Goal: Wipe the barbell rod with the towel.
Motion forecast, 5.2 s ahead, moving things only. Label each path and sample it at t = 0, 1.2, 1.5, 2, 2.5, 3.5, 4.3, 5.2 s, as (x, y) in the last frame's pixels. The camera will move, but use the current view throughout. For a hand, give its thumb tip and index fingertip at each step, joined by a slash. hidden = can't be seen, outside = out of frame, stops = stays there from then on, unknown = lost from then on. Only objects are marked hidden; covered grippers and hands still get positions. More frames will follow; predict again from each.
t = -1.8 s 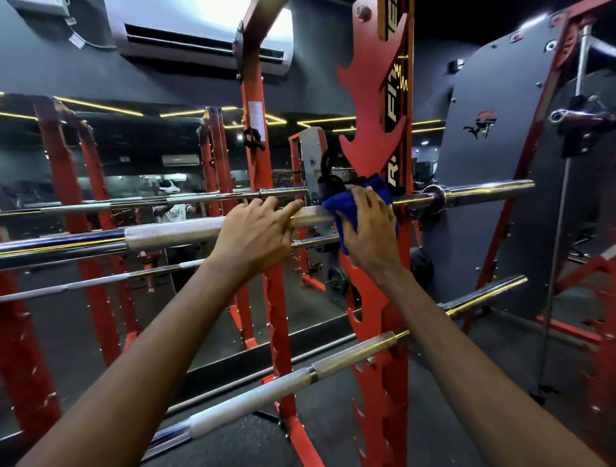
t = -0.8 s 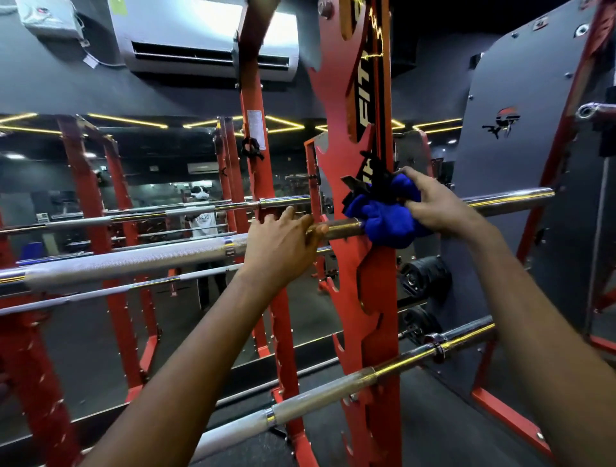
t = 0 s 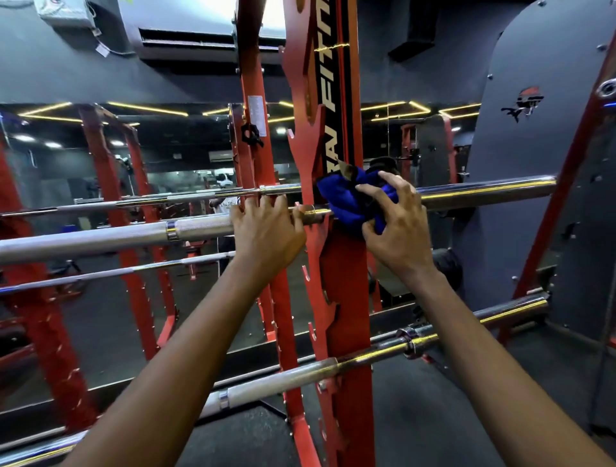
blue and black towel: (354, 197) (383, 190) (400, 184) (428, 192) (451, 162) (436, 187) (433, 217) (459, 200)
left hand: (298, 210)/(281, 215) (328, 212)/(328, 197) (343, 213)/(340, 200) (380, 193)/(366, 206) (382, 198)/(373, 194) (396, 185)/(391, 198) (406, 185)/(393, 192) (407, 185)/(393, 190)
right hand: (365, 225)/(361, 187) (382, 188)/(401, 169) (412, 177)/(431, 165) (427, 188)/(454, 182) (456, 184)/(450, 151) (428, 196)/(437, 170) (458, 207)/(440, 211) (429, 204)/(437, 179)

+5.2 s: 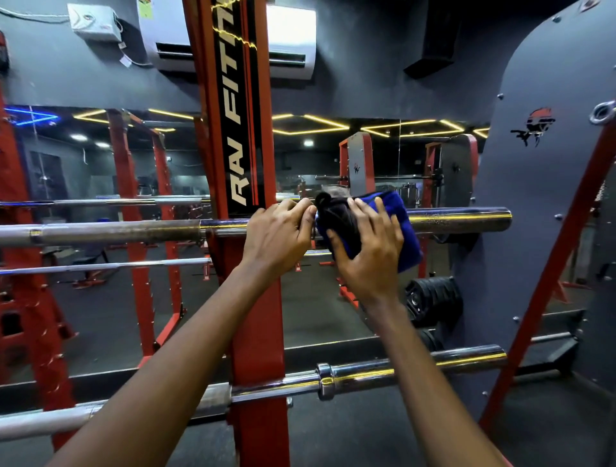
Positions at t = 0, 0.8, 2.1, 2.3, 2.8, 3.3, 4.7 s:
blue and black towel: (371, 227) (421, 220) (394, 239) (408, 231) (420, 221) (417, 224) (464, 223)
left hand: (309, 207)/(307, 211) (310, 210)/(310, 218) (327, 203)/(318, 227) (329, 202)/(318, 227) (352, 231)/(348, 197) (348, 236)/(350, 201) (388, 227)/(387, 198)
right hand: (332, 229)/(352, 203) (380, 200)/(390, 190) (376, 232)/(403, 215) (374, 225)/(390, 199) (393, 203)/(407, 198) (403, 206)/(420, 200) (463, 218)/(493, 212)

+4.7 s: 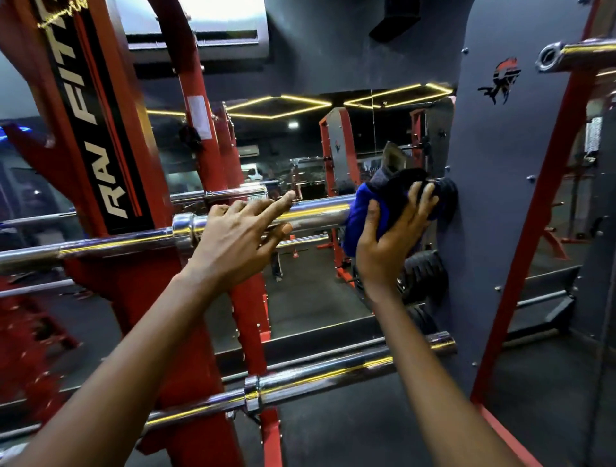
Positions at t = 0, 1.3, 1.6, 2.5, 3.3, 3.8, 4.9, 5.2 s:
blue and black towel: (383, 207) (415, 204) (426, 210) (472, 226) (544, 273) (521, 260) (434, 242) (417, 240)
left hand: (287, 224)/(289, 189) (330, 212)/(317, 193) (330, 217)/(322, 191) (374, 273)/(387, 247) (412, 283)/(409, 262) (419, 272)/(418, 257) (377, 252)/(377, 242) (367, 250)/(366, 240)
right hand: (377, 203)/(416, 191) (390, 195)/(407, 177) (390, 201)/(408, 183) (470, 192)/(471, 193) (522, 239)/(525, 241) (508, 231)/(506, 231) (425, 223)/(426, 225) (409, 222)/(408, 224)

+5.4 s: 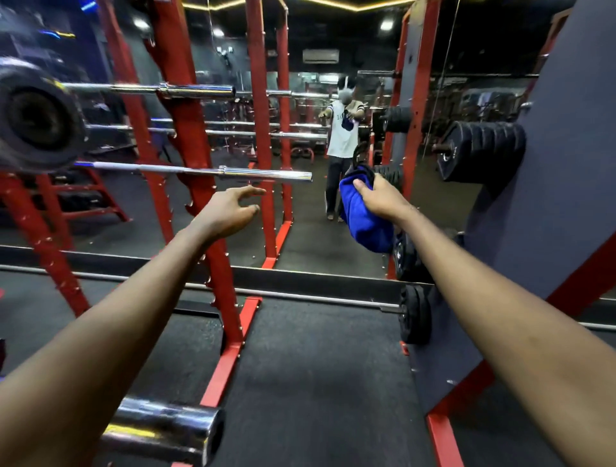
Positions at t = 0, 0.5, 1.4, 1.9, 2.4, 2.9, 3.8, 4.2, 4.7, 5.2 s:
blue and black towel: (366, 212) (350, 190) (321, 167) (302, 168) (296, 176) (292, 176) (288, 175) (285, 177) (284, 176) (289, 187)
left hand: (254, 208)/(264, 193) (257, 180)/(263, 167) (258, 166)/(263, 157) (259, 161)/(263, 154) (255, 166)/(254, 171) (246, 169)/(244, 175) stops
right hand: (353, 181)/(361, 183) (342, 163)/(349, 167) (314, 146)/(320, 151) (294, 155)/(302, 158) (271, 168)/(281, 170) (276, 172)/(286, 167) (274, 170)/(289, 170) (278, 171)/(292, 169) (274, 176)/(286, 168) (301, 185)/(297, 180)

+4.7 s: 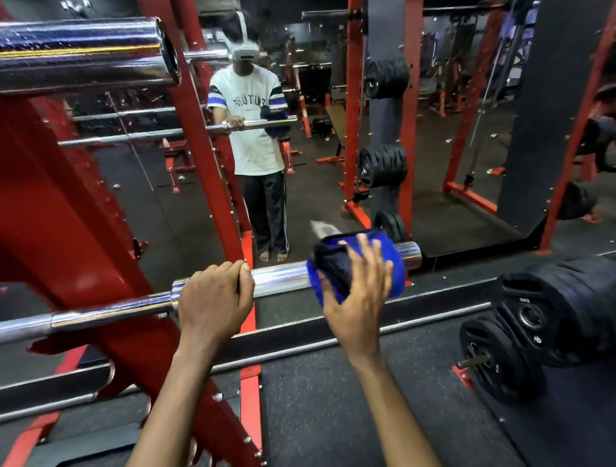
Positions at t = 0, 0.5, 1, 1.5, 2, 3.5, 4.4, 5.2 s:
blue and black towel: (356, 270) (365, 285) (359, 287) (289, 281) (291, 277) (266, 288) (267, 297) (297, 302)
left hand: (242, 269)/(239, 289) (240, 269)/(237, 289) (246, 266)/(237, 283) (204, 285)/(211, 276) (187, 279)/(187, 288) (171, 300)/(180, 268) (173, 303)/(182, 272) (173, 303)/(179, 273)
right hand: (327, 273)/(351, 244) (397, 276)/(378, 263) (390, 275)/(372, 265) (257, 302)/(269, 264) (246, 277)/(277, 261) (218, 292)/(246, 266) (304, 290)/(295, 268) (341, 291)/(315, 272)

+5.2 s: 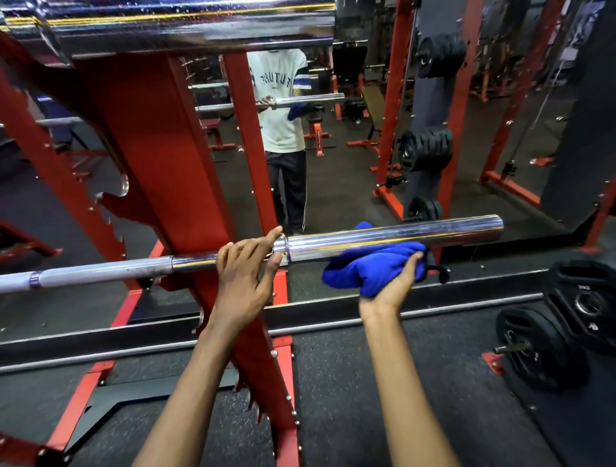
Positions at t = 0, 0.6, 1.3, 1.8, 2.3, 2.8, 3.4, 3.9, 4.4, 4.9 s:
blue and black towel: (375, 265) (361, 268) (283, 260) (254, 265) (229, 272) (226, 280) (218, 294) (183, 280) (167, 271) (98, 290)
left hand: (274, 254)/(277, 229) (260, 268)/(263, 237) (211, 289)/(216, 250) (169, 279)/(179, 252) (140, 281)/(147, 250) (138, 277)/(145, 252) (139, 275)/(148, 253) (109, 274)/(124, 250) (82, 277)/(95, 255) (65, 279)/(78, 261)
right hand: (420, 257)/(395, 238) (339, 258)/(375, 247) (239, 273)/(259, 246) (206, 278)/(232, 250) (184, 295)/(203, 255) (178, 289)/(221, 253) (236, 272)/(237, 269) (149, 282)/(180, 257) (113, 278)/(130, 254) (53, 265)/(72, 246)

